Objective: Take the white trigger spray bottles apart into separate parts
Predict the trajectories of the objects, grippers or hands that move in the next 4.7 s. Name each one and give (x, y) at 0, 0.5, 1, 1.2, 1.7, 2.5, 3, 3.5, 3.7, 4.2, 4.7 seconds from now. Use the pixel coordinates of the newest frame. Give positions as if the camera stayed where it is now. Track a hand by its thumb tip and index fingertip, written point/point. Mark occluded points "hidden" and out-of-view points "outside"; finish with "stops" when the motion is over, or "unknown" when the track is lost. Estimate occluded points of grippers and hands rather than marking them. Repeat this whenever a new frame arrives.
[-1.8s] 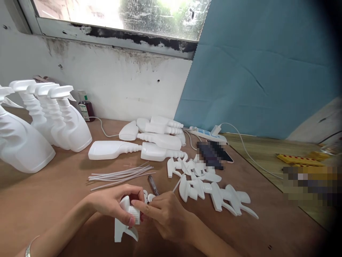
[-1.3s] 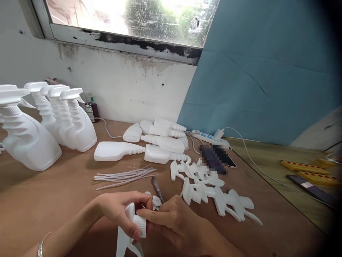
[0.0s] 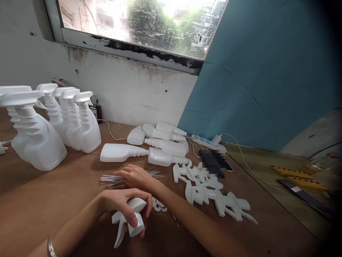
white trigger spray head: (130, 216) (146, 189) (150, 183) (152, 184) (151, 186) (152, 188) (153, 186) (153, 190) (153, 189) (153, 189) (154, 186)
clear-handled screwdriver: (174, 216) (173, 205) (170, 190) (179, 181) (183, 190) (178, 194) (184, 181) (183, 180) (182, 180) stops
white ring gasket: hidden hidden (149, 183) (150, 185) (152, 187) (153, 190) (153, 188) (153, 192) (154, 193) stops
left hand: (137, 229)/(147, 214) (147, 198)/(147, 178) (152, 191)/(150, 179) (154, 192)/(154, 181) (155, 193)/(156, 178) (153, 195)/(157, 182) (153, 193)/(155, 183) (149, 194)/(156, 185) (150, 194)/(157, 186) (149, 193)/(160, 186) (149, 191)/(163, 184)
right hand: (123, 178)/(116, 176) (162, 188)/(164, 184) (165, 191)/(166, 191) (171, 183)/(172, 182) (174, 198)/(184, 190) (167, 196)/(174, 199) (177, 179)/(185, 180) (175, 181)/(182, 179) (176, 176)/(182, 176) stops

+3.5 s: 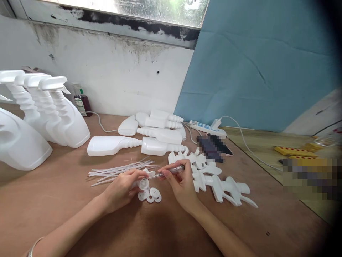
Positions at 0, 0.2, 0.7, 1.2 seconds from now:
left hand: (140, 186)/(147, 177) (140, 186)/(148, 177) (140, 185)/(151, 177) (139, 184)/(154, 175)

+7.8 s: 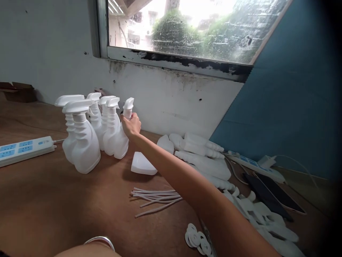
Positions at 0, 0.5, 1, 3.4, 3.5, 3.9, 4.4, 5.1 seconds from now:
white plastic bottle: (129, 134) (204, 173) (261, 201) (168, 143) (172, 147) (174, 156) (172, 151) (178, 156)
white trigger spray head: (128, 106) (237, 124) outside hidden hidden hidden (297, 151) (283, 146)
right hand: (121, 115)/(127, 116) (222, 129)/(216, 130) outside/(310, 162) unknown

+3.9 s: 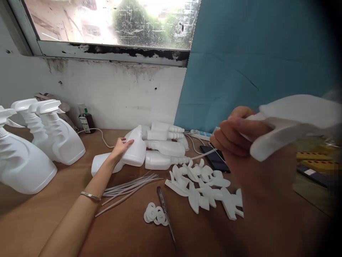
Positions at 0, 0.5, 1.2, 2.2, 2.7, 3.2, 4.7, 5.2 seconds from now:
white trigger spray head: (291, 121) (181, 122) (178, 120) (175, 121) (151, 138) (149, 131) hidden hidden
thin white dip tube: (203, 155) (211, 163) hidden hidden hidden (170, 139) (140, 194) (102, 205)
white plastic bottle: (104, 164) (104, 164) (104, 164) (107, 170) stops
left hand: (135, 140)/(127, 139) (125, 137)/(127, 139) (135, 144)/(129, 140) (139, 143)/(132, 136) (160, 143)/(159, 135) (160, 144)/(160, 137) unknown
right hand: (225, 118)/(244, 128) (188, 137)/(189, 125) (182, 133)/(189, 124) (178, 135)/(186, 125) (162, 148)/(159, 140) (164, 142)/(166, 139) (100, 217)/(98, 216) (98, 209)/(105, 195)

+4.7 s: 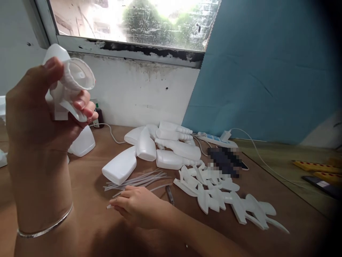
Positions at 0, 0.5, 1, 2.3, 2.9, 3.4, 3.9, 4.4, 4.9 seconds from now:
clear-handled screwdriver: (172, 200) (172, 200) (172, 200) (177, 204) (182, 195) (182, 189) (185, 187) (189, 182) (188, 187)
white trigger spray head: hidden hidden (90, 82) (156, 184) (156, 184) (157, 181) (157, 183) stops
thin white dip tube: (152, 189) (115, 196) hidden hidden hidden hidden hidden hidden hidden
right hand: (115, 207)/(112, 207) (112, 200)/(118, 188) (140, 178)/(142, 181) (185, 218)/(192, 234) (191, 208)/(190, 212) (183, 197)/(188, 194) (187, 193)/(195, 192) (191, 182)/(202, 183) (190, 191)/(202, 194)

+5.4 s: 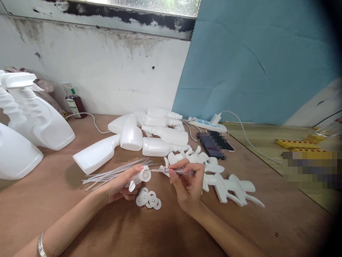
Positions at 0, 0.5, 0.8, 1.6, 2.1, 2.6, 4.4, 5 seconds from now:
clear-handled screwdriver: (171, 171) (172, 172) (170, 177) (169, 173) (170, 172) (160, 204) (149, 206) (149, 206)
white trigger spray head: (140, 177) (141, 179) (142, 178) (142, 181) (137, 168) (144, 163) (189, 185) (199, 186)
white ring gasket: (146, 176) (147, 178) (148, 179) (151, 186) (154, 188) hidden hidden hidden
left hand: (145, 167)/(141, 177) (147, 169)/(145, 176) (148, 170)/(146, 175) (151, 175)/(149, 176) (141, 166)/(138, 159) (143, 165)/(146, 160) (108, 143)/(112, 141) (30, 158)/outside
right hand: (173, 171)/(185, 173) (176, 172)/(188, 173) (174, 179)/(185, 183) (171, 165)/(179, 165) (172, 167)/(181, 166) (149, 187)/(151, 171) (193, 184)/(191, 174) (169, 215)/(156, 212)

